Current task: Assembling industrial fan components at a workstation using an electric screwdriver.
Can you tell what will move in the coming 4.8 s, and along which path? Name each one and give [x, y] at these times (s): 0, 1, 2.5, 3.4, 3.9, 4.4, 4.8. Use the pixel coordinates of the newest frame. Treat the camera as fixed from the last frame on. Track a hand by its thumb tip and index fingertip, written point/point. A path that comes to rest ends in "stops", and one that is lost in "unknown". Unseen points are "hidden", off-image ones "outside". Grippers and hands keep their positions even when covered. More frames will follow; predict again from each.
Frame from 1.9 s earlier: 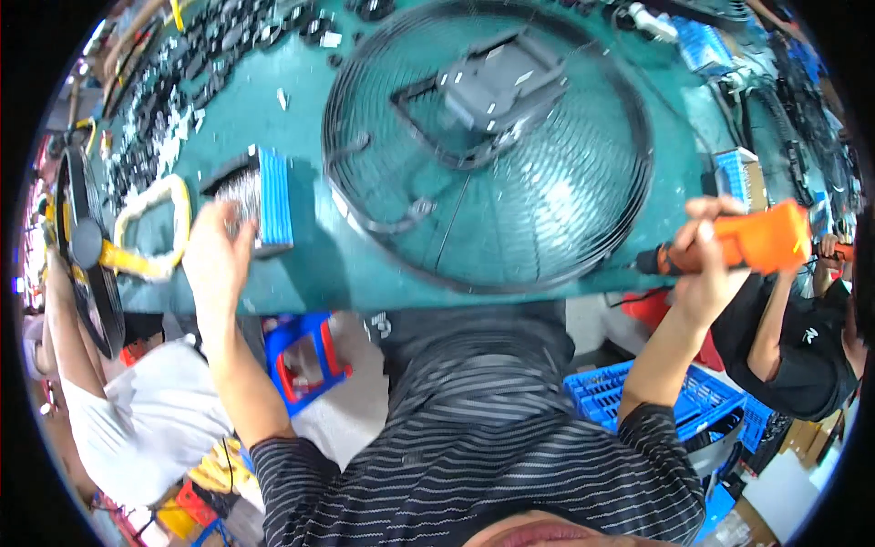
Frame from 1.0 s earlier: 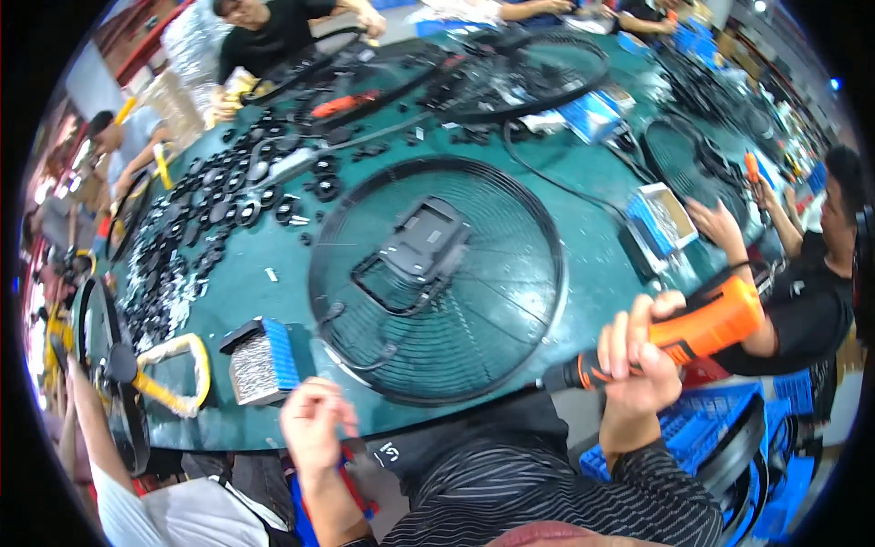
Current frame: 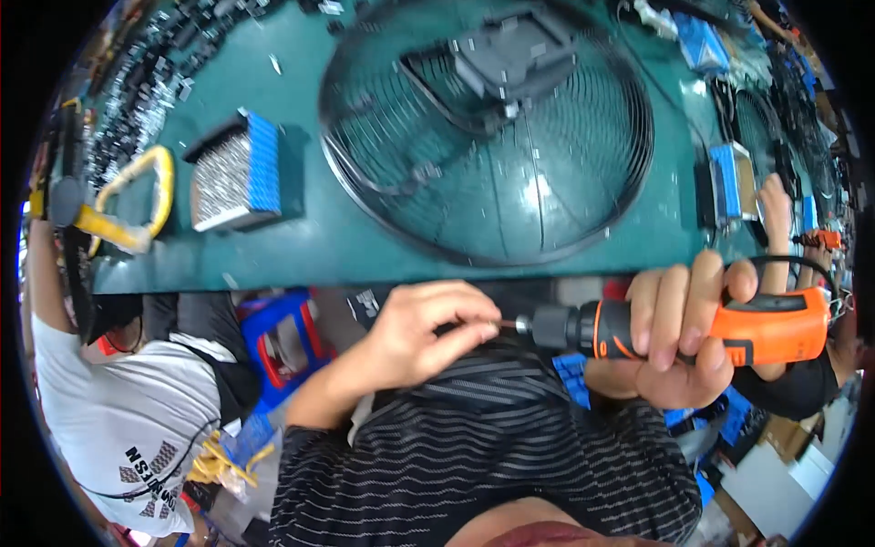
orange and black electric screwdriver: [684, 330] [624, 326] [506, 265] [519, 303] [748, 267] [731, 245] [732, 252]
black round fan grille assembly: [487, 126] [487, 126] [485, 166] [500, 151] [482, 138] [491, 139] [491, 139]
small silver screw: [498, 323] [482, 314] [434, 240] [427, 250] hidden hidden hidden
left hand: [484, 326]/[490, 318] [471, 316]/[491, 305] [467, 274]/[428, 229] [378, 209]/[372, 144] [517, 291]/[510, 246] [233, 175]/[224, 160] [227, 168]/[222, 167]
right hand: [716, 340]/[748, 259] [693, 363]/[739, 269] [498, 345]/[515, 233] [488, 380]/[490, 330] [762, 240]/[756, 215] [726, 212]/[726, 216] [728, 221]/[743, 211]

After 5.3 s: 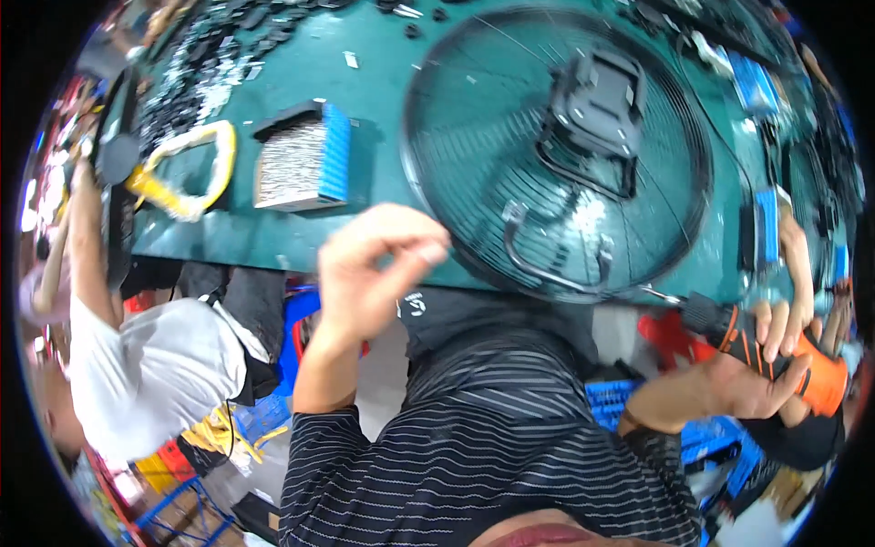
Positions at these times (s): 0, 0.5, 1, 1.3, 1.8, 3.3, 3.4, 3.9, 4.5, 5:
orange and black electric screwdriver: [766, 353] [689, 351] [679, 348] [640, 364] [587, 323] [721, 253] [737, 195] [744, 309] [751, 287] [763, 313]
black round fan grille assembly: [558, 153] [558, 153] [558, 153] [558, 153] [540, 183] [549, 147] [543, 143] [537, 128] stops
small silver screw: hidden [535, 334] [533, 340] [526, 289] [503, 271] hidden hidden hidden hidden hidden
left hand: [432, 245]/[431, 225] [531, 343]/[534, 316] [526, 351]/[536, 322] [516, 311]/[485, 278] [511, 309]/[481, 260] [473, 183]/[398, 142] [478, 227]/[405, 176] [296, 174]/[286, 164] [302, 167]/[297, 161] [304, 176]/[294, 168]
right hand: [807, 363]/[810, 323] [770, 381]/[777, 304] [738, 383]/[755, 308] [642, 444]/[703, 365] [565, 419]/[620, 306] [709, 238]/[711, 220] [725, 179]/[720, 171] [719, 279]/[749, 259] [736, 261]/[753, 243] [749, 284]/[771, 268]

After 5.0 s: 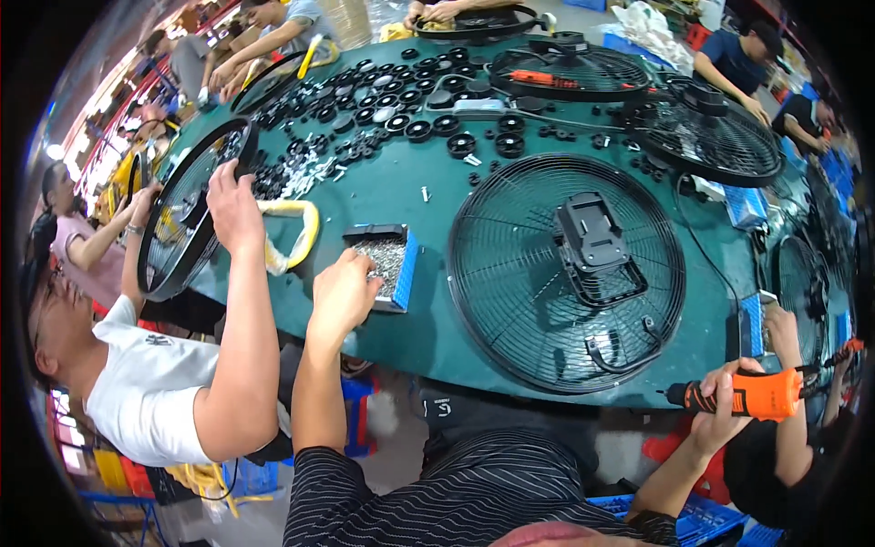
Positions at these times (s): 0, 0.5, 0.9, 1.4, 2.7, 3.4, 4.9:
orange and black electric screwdriver: [738, 395] [731, 409] [695, 413] [676, 423] [558, 380] [510, 343] [768, 367]
black round fan grille assembly: [566, 273] [566, 273] [566, 273] [566, 273] [548, 299] [537, 299] [586, 286]
small silver screw: hidden hidden [535, 395] [553, 385] [502, 355] [486, 351] hidden
left hand: [377, 279]/[370, 270] [397, 278]/[399, 273] [519, 396]/[529, 393] [540, 375]/[542, 383] [517, 385]/[487, 367] [511, 383]/[486, 357] [616, 366]/[636, 326]
right hand: [724, 376]/[744, 358] [730, 399]/[751, 366] [737, 416]/[745, 370] [723, 428]/[742, 378] [553, 429]/[579, 360] [505, 373]/[513, 309] [767, 343]/[770, 340]

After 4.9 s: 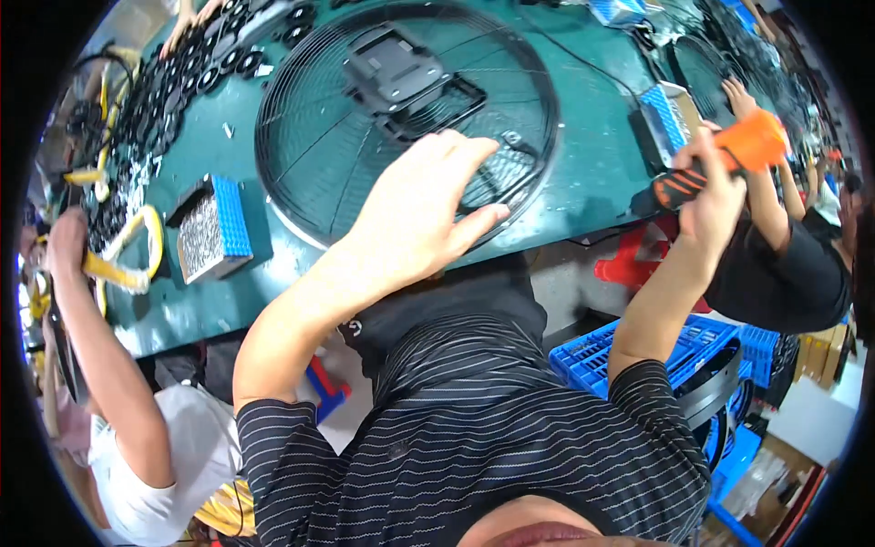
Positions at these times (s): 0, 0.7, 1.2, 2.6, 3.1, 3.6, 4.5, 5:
orange and black electric screwdriver: [711, 164] [634, 148] [601, 118] [638, 122] [609, 122] [587, 99] [580, 67] [590, 78]
black round fan grille assembly: [407, 130] outside [121, 51] hidden [115, 82] [115, 82] hidden hidden
black round fan grille assembly: hidden outside outside outside outside hidden [184, 57] [133, 80]
right hand: [700, 135]/[702, 131] [570, 153]/[602, 153] [579, 161]/[608, 162] [562, 161]/[594, 160] [577, 161]/[607, 158] [584, 153]/[613, 153] [589, 160]/[620, 132] [489, 210]/[507, 169]

